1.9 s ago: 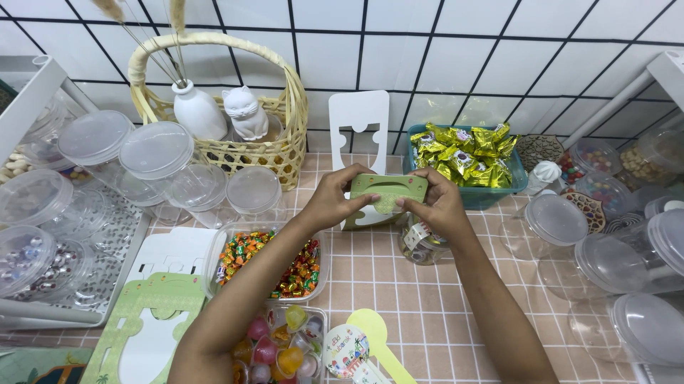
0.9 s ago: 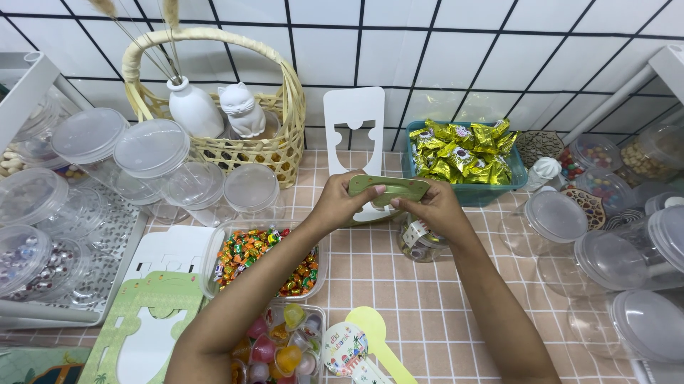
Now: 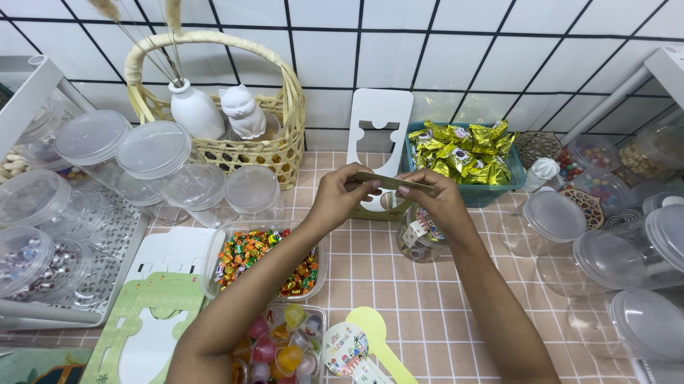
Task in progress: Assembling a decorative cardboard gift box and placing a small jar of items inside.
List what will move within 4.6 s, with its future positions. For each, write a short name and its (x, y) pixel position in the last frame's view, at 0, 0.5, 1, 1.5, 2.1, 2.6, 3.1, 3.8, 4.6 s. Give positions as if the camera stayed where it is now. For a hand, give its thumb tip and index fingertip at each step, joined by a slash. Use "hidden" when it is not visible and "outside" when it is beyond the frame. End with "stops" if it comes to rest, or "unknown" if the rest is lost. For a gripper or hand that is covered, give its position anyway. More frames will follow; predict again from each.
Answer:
green and white cardboard gift box: (381, 181) (381, 180) (381, 179) (382, 180) (375, 183) (376, 184) (376, 184) (375, 185) (368, 199)
left hand: (378, 184)/(378, 177) (376, 182)/(376, 181) (373, 182)/(374, 165) (372, 186)/(377, 167) (370, 192)/(376, 175) (372, 191)/(375, 181) (371, 188)/(373, 182) (337, 152)/(345, 154) (347, 164)/(339, 142)
right hand: (400, 192)/(402, 184) (402, 188)/(400, 186) (402, 180)/(399, 173) (401, 186)/(397, 172) (402, 190)/(402, 174) (396, 196)/(401, 176) (394, 194)/(396, 179) (395, 190)/(397, 176) (388, 215)/(385, 197)

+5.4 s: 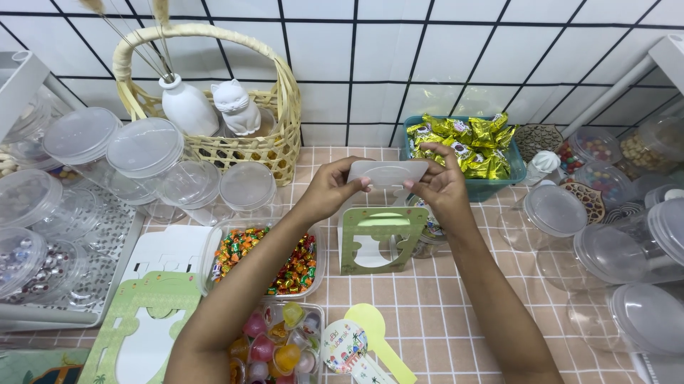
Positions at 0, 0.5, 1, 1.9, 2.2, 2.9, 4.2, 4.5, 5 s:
green and white cardboard gift box: (382, 221) (382, 220) (382, 223) (377, 220) (378, 222) (380, 226) (378, 241) stops
left hand: (370, 183)/(376, 167) (370, 187)/(379, 175) (369, 188)/(381, 182) (380, 194)/(381, 174) (380, 191)/(380, 175) (376, 194)/(364, 145) (380, 187)/(383, 182) stops
right hand: (407, 185)/(426, 150) (400, 195)/(400, 181) (401, 193)/(396, 184) (399, 191)/(395, 170) (395, 190)/(394, 174) (405, 193)/(403, 168) (400, 183)/(394, 182) stops

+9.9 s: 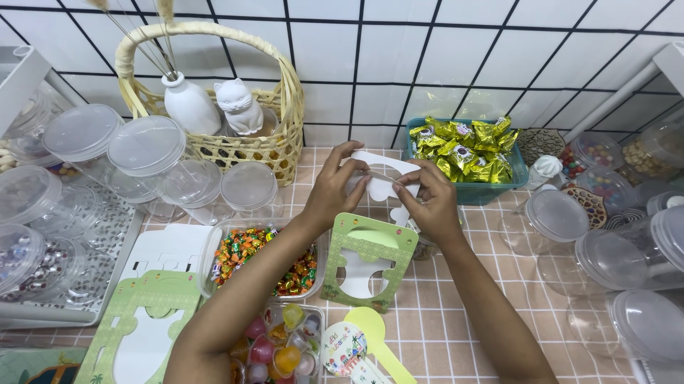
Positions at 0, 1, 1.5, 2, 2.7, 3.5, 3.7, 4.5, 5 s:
green and white cardboard gift box: (372, 237) (367, 220) (371, 219) (364, 222) (367, 214) (368, 205) (366, 194) stops
left hand: (367, 176)/(367, 170) (348, 156)/(348, 155) (352, 159)/(351, 156) (349, 158)/(350, 154) (351, 161)/(347, 159) (337, 159)/(345, 159) (335, 157)/(362, 177) (366, 182)/(354, 176) (359, 170)/(354, 173)
right hand: (400, 189)/(401, 183) (374, 165)/(383, 109) (368, 166)/(374, 125) (363, 164)/(366, 130) (381, 153)/(376, 145) (397, 141)/(383, 133) (412, 135)/(395, 117) (368, 173)/(368, 170) (375, 170)/(374, 163)

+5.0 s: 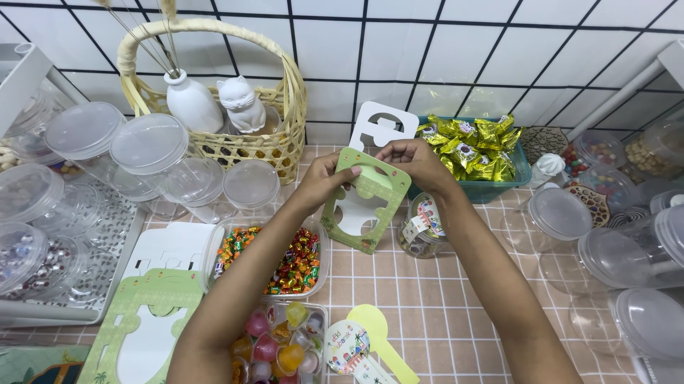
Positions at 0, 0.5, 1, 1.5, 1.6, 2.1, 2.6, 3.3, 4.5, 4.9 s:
green and white cardboard gift box: (368, 190) (371, 199) (371, 204) (371, 203) (371, 202) (365, 193) (366, 206) (364, 212) (368, 218) (367, 218)
left hand: (362, 169)/(357, 172) (367, 177)/(364, 182) (370, 183)/(365, 187) (369, 184)/(366, 187) (370, 185)/(367, 187) (356, 160)/(351, 164) (353, 162)/(359, 165) (367, 186)/(366, 180) (324, 167)/(329, 144) (305, 211)/(306, 203)
right hand: (377, 168)/(377, 161) (373, 179)/(371, 170) (368, 179)/(370, 175) (369, 176)/(371, 170) (375, 169)/(377, 163) (393, 136)/(379, 150) (377, 178)/(371, 160) (379, 187)/(365, 162) (380, 184)/(367, 154) (384, 182)/(372, 158)

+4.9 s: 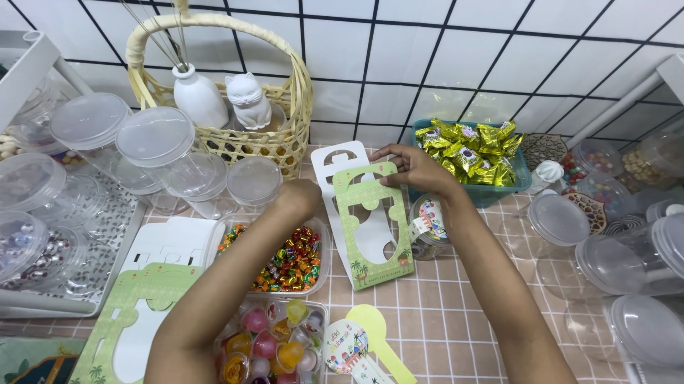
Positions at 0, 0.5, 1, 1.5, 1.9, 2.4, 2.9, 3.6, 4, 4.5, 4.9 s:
green and white cardboard gift box: (369, 219) (370, 217) (370, 216) (369, 198) (365, 207) (374, 185) (372, 178) (374, 178) (377, 184) (377, 189) (373, 192)
small clear candy jar with sticker: (430, 227) (430, 227) (430, 227) (430, 227) (430, 227) (430, 227) (428, 226) (446, 215) (449, 151) (387, 173) (380, 189)
left hand: (306, 211)/(307, 203) (322, 213)/(319, 212) (332, 208)/(316, 209) (330, 213)/(320, 183) (343, 185)/(345, 184) (340, 166)/(348, 164) (347, 177)/(338, 147) (359, 190)/(345, 149) (363, 200)/(353, 153) (340, 186)/(353, 162) (344, 180)/(350, 157)
right hand: (387, 183)/(375, 160) (381, 178)/(374, 161) (383, 174)/(378, 158) (389, 161)/(389, 143) (384, 180)/(377, 173) (394, 144)/(392, 148) (417, 228)/(443, 188) (433, 238)/(487, 190) (441, 175)/(526, 133) (384, 199)/(418, 139) (384, 217)/(396, 150)

